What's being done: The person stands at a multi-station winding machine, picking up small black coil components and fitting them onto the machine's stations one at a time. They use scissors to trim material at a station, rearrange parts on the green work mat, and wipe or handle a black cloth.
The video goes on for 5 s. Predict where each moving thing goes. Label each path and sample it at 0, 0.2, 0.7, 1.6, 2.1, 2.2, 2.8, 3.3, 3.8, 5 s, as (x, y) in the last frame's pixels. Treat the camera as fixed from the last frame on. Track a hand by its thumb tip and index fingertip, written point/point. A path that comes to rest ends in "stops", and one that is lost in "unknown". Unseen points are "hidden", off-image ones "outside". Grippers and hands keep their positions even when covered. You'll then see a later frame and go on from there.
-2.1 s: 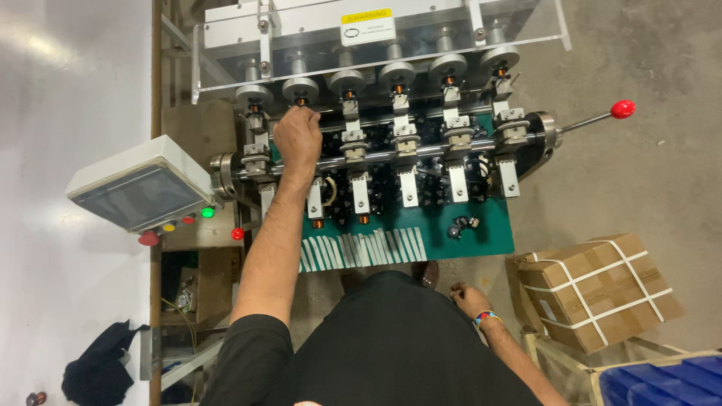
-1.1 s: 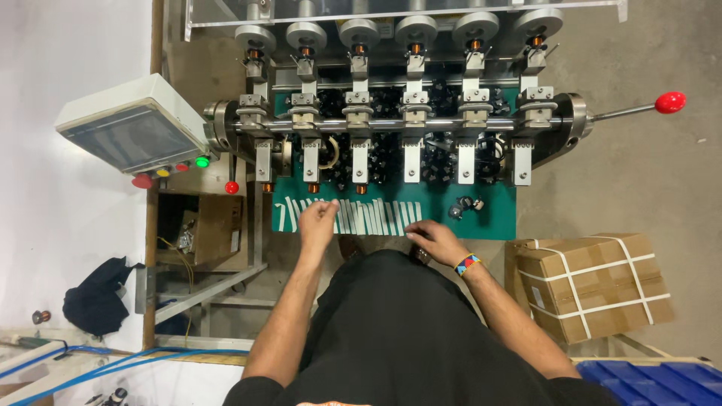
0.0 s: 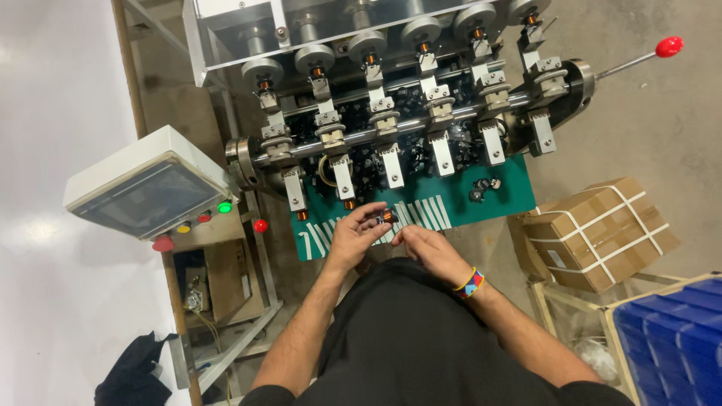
copper-wound black coil: (386, 217) (403, 240) (426, 203) (406, 237) (394, 238) (393, 231) (434, 215) (456, 214) (441, 224) hidden
white tape strip: (435, 212) (435, 212) (435, 212) (435, 212) (430, 214) (419, 228) (436, 229) (447, 220) hidden hidden
left hand: (387, 228)/(386, 206) (395, 245)/(403, 227) (410, 215)/(403, 198) (400, 247)/(392, 230) (397, 248)/(390, 230) (398, 240)/(390, 223) (422, 226)/(422, 206) (414, 218)/(422, 211) (429, 240)/(417, 204) (330, 215)/(327, 211)
right hand: (409, 232)/(397, 246) (413, 234)/(410, 237) (423, 234)/(419, 238) (432, 201)/(431, 183) (424, 205)/(423, 203) (419, 226)/(419, 223) (429, 237)/(427, 242) (443, 213)/(442, 208) (433, 222)/(428, 219) (413, 221)/(415, 210)

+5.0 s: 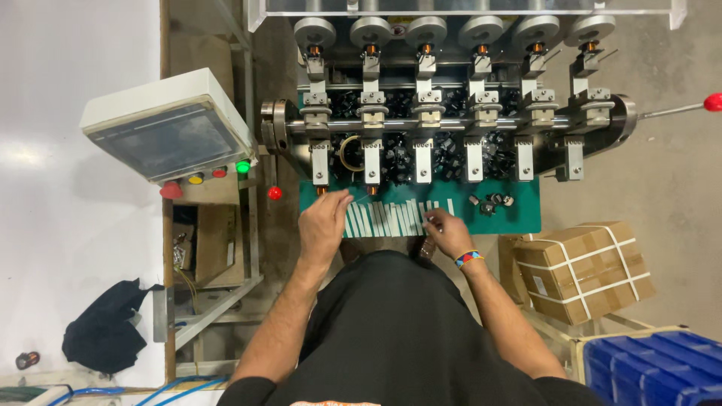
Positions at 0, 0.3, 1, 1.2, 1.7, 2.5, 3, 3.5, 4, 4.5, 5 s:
copper-wound black coil: (372, 191) (372, 191) (395, 230) (401, 209) (438, 231) (402, 235) (406, 224) (412, 219) (427, 226) (445, 226) (464, 230)
white tape strip: (437, 205) (437, 205) (437, 205) (437, 205) (437, 205) (437, 205) (409, 244) (418, 231) (426, 234) hidden hidden
left hand: (350, 198)/(347, 194) (360, 209)/(366, 212) (389, 241)/(400, 217) (399, 221)/(399, 200) (424, 241)/(425, 222) (396, 244)/(389, 225) (400, 235)/(399, 215) (410, 232)/(415, 213) (403, 225)/(416, 221) (438, 237)/(443, 195) (431, 226)/(412, 211)
right hand: (422, 222)/(425, 212) (385, 198)/(378, 192) (401, 212)/(401, 241) (416, 221)/(409, 235) (444, 223)/(442, 226) (424, 207)/(424, 193) (415, 238)/(413, 227) (418, 251)/(416, 253) (432, 226)/(432, 221) (440, 222)/(439, 219) (455, 233)/(452, 223)

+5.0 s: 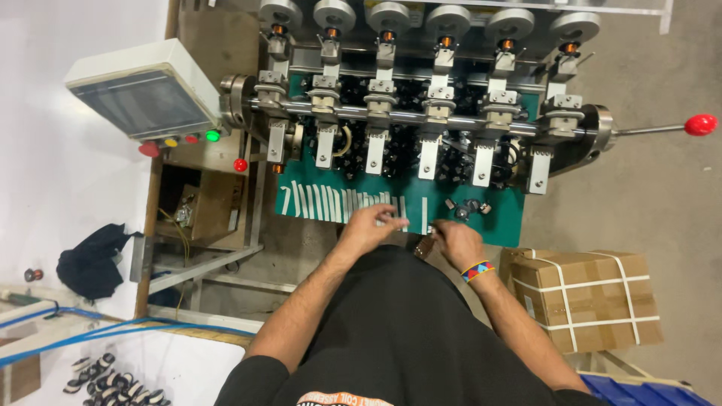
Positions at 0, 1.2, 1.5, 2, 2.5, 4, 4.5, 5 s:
copper-wound black coil: (278, 169) (275, 182) (303, 214) (372, 220) (415, 202) (357, 228) (358, 232) (366, 228)
left hand: (404, 221)/(391, 204) (299, 201)/(298, 193) (323, 229)/(330, 207) (371, 224)/(386, 210) (402, 211)/(402, 192) (360, 239)/(362, 222) (360, 240)/(361, 224) (366, 238)/(364, 221)
right hand: (434, 234)/(433, 223) (304, 174)/(300, 194) (346, 206)/(349, 234) (393, 225)/(388, 228) (401, 232)/(401, 237) (427, 212)/(435, 192) (427, 209)/(431, 195) (423, 209)/(427, 192)

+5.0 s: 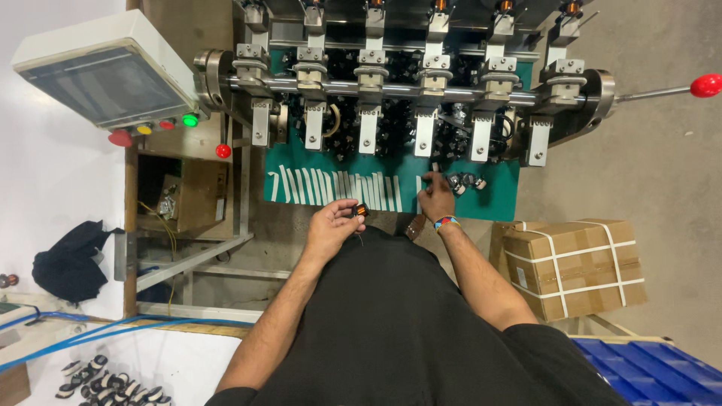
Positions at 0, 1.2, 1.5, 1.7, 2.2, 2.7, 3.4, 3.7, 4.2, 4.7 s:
copper-wound black coil: (360, 210) (371, 208) (388, 200) (394, 204) (376, 201) (370, 193) (411, 210) (427, 211) (448, 193) (444, 211)
white tape strip: (419, 189) (395, 213) (396, 216) (407, 219) (390, 208) (385, 202) (403, 210) (414, 211) (427, 191) hidden
left hand: (359, 219)/(356, 202) (373, 217)/(365, 201) (391, 213)/(390, 184) (392, 216)/(401, 192) (381, 210)/(388, 192) (376, 202)/(379, 183) (392, 211)/(404, 198) (403, 217)/(415, 203) (418, 199)/(417, 158) (414, 213)/(420, 168)
right hand: (416, 187)/(419, 169) (404, 195)/(404, 190) (400, 191)/(401, 184) (404, 193)/(404, 184) (400, 211)/(395, 221) (396, 216)/(392, 224) (416, 211)/(417, 206) (432, 208)/(430, 204) (436, 207)/(437, 186) (424, 223)/(425, 198)

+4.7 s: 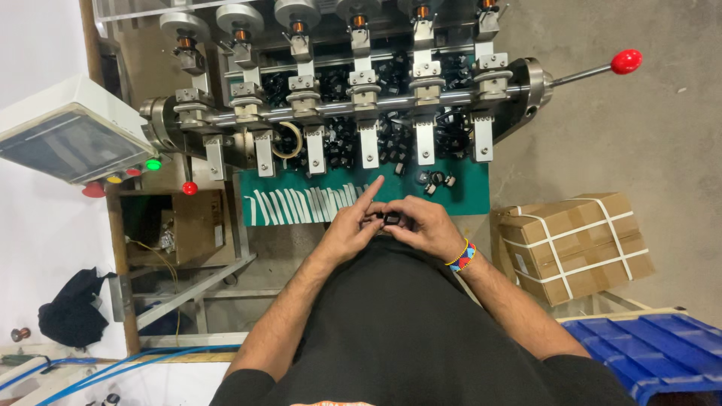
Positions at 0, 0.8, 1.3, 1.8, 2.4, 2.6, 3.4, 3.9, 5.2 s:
copper-wound black coil: (391, 219) (426, 192) (425, 187) (425, 187) (425, 187) (425, 187) (425, 187) (425, 187) hidden
handful of black bobbins: hidden hidden hidden hidden hidden (322, 172) (355, 225) (380, 220) (412, 199)
empty black bobbin: hidden hidden hidden hidden hidden hidden (382, 213) (408, 209) (432, 195)
left hand: (381, 220)/(379, 175) (354, 189)/(328, 160) (356, 161)/(328, 131) (348, 158)/(328, 131) (338, 157)/(331, 140) (338, 165)/(330, 155) (366, 200)/(374, 212) (393, 198)/(402, 207) (421, 203)/(431, 178)
right hand: (390, 229)/(387, 205) (425, 199)/(443, 179) (430, 267)/(435, 262) (434, 270)/(435, 267) (433, 267)/(435, 264) (403, 237)/(406, 231) (376, 218)/(382, 188) (396, 224)/(412, 186) (432, 194)/(425, 185)

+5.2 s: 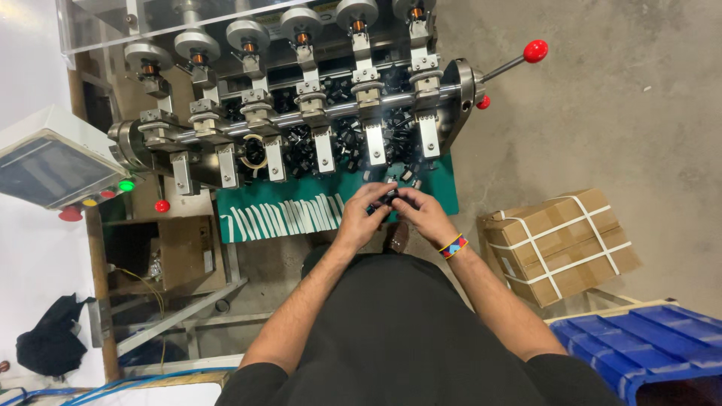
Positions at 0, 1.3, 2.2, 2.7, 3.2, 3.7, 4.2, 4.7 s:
handful of black bobbins: (378, 205) (346, 227) (322, 226) (321, 230) (306, 238) (304, 229) stops
empty black bobbin: (390, 197) (436, 163) stops
empty black bobbin: hidden (336, 213) (326, 179) stops
empty black bobbin: hidden hidden hidden hidden (319, 212) (328, 193) (338, 195) (339, 192)
left hand: (388, 208)/(395, 184) (346, 200)/(356, 209) (329, 219)/(330, 207) (322, 206)/(326, 214) (305, 207)/(305, 228) (299, 226)/(308, 219) (296, 220)/(304, 215) (293, 223)/(302, 220)
right hand: (400, 200)/(394, 193) (355, 222)/(356, 202) (356, 182)/(360, 181) (345, 195)/(345, 193) (321, 223)/(318, 208) (331, 194)/(328, 194) (339, 193)/(334, 197) (337, 194)/(337, 194)

